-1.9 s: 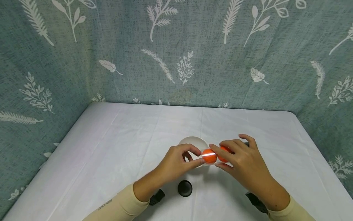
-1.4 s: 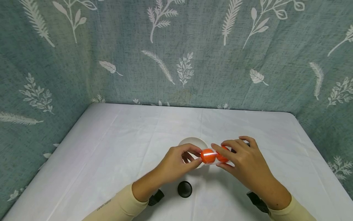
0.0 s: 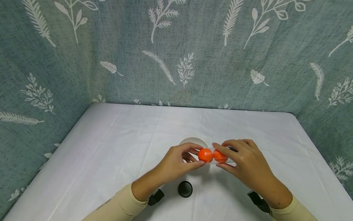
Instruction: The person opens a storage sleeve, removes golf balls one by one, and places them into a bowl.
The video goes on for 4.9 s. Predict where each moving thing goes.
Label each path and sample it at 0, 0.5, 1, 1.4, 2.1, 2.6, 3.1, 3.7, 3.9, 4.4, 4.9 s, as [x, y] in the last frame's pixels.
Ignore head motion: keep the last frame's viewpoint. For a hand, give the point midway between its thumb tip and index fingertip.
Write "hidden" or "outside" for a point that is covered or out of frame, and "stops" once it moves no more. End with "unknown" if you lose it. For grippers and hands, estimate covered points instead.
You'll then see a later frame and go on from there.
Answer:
orange golf ball: [206, 156] [204, 156] [204, 157] [203, 155] [200, 154] [198, 153] [197, 155] [199, 154] [200, 155] [200, 157] [198, 158]
left hand: [199, 156] [199, 157] [199, 156] [198, 155] [195, 154] [193, 152] [192, 154] [194, 153] [195, 155] stops
right hand: [208, 155] [208, 157] [208, 156] [209, 155] [211, 154] [212, 154] stops

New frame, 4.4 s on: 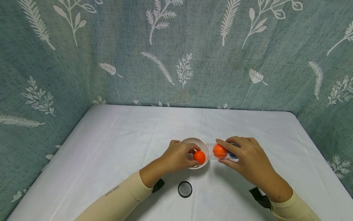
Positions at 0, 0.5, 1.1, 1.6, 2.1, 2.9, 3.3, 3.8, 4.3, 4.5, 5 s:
orange golf ball: [220, 151] [219, 152] [218, 153] [217, 154] [212, 155] [211, 155] [210, 155] [208, 155] [206, 155] stops
blue golf ball: [234, 151] [234, 151] [233, 153] [231, 154] [227, 155] [226, 154] [224, 155] [223, 155] [221, 155] stops
left hand: [195, 157] [194, 157] [200, 153] stops

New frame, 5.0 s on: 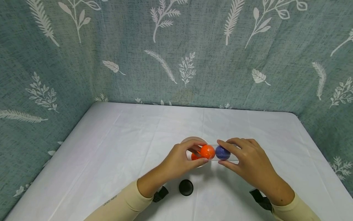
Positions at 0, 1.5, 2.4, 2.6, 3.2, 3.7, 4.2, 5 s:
orange golf ball: [207, 152] [204, 151] [197, 146] [195, 145] [196, 144] [197, 145] [198, 145] [198, 148]
left hand: [203, 153] [201, 152] [192, 146] stops

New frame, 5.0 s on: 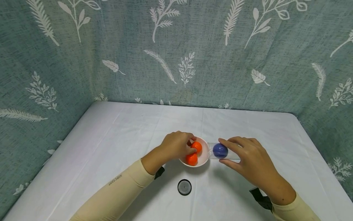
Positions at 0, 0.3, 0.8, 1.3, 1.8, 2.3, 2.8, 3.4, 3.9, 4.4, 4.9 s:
blue golf ball: [220, 151] [220, 151] [220, 152] [219, 152] [218, 153] [216, 154] [214, 156] stops
left hand: [191, 146] [191, 145] [194, 145] [198, 149] [201, 152] [202, 156] stops
right hand: [215, 151] [214, 151] [214, 152] [213, 152] [210, 152] [210, 154] [210, 157] stops

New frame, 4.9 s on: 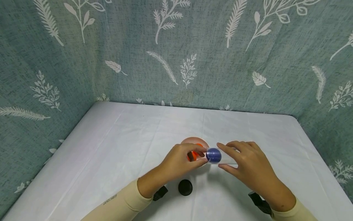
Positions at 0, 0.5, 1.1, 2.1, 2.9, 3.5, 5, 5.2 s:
blue golf ball: [214, 156] [213, 155] [212, 154] [208, 154] [207, 154] [205, 152] [202, 155] [202, 156]
clear plastic storage sleeve: [229, 156] [229, 156] [229, 154] [229, 155] [230, 154] [231, 152] [233, 150] [233, 150]
right hand: [213, 156] [213, 156] [214, 155] [211, 154] [214, 154] [216, 152] [219, 149] [219, 149]

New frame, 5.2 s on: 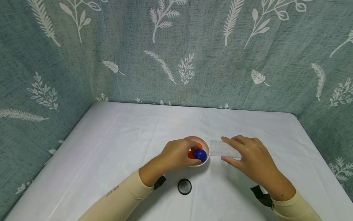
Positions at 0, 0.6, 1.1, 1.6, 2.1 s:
left hand: [196, 157] [195, 157] [195, 157] [194, 154] [188, 153]

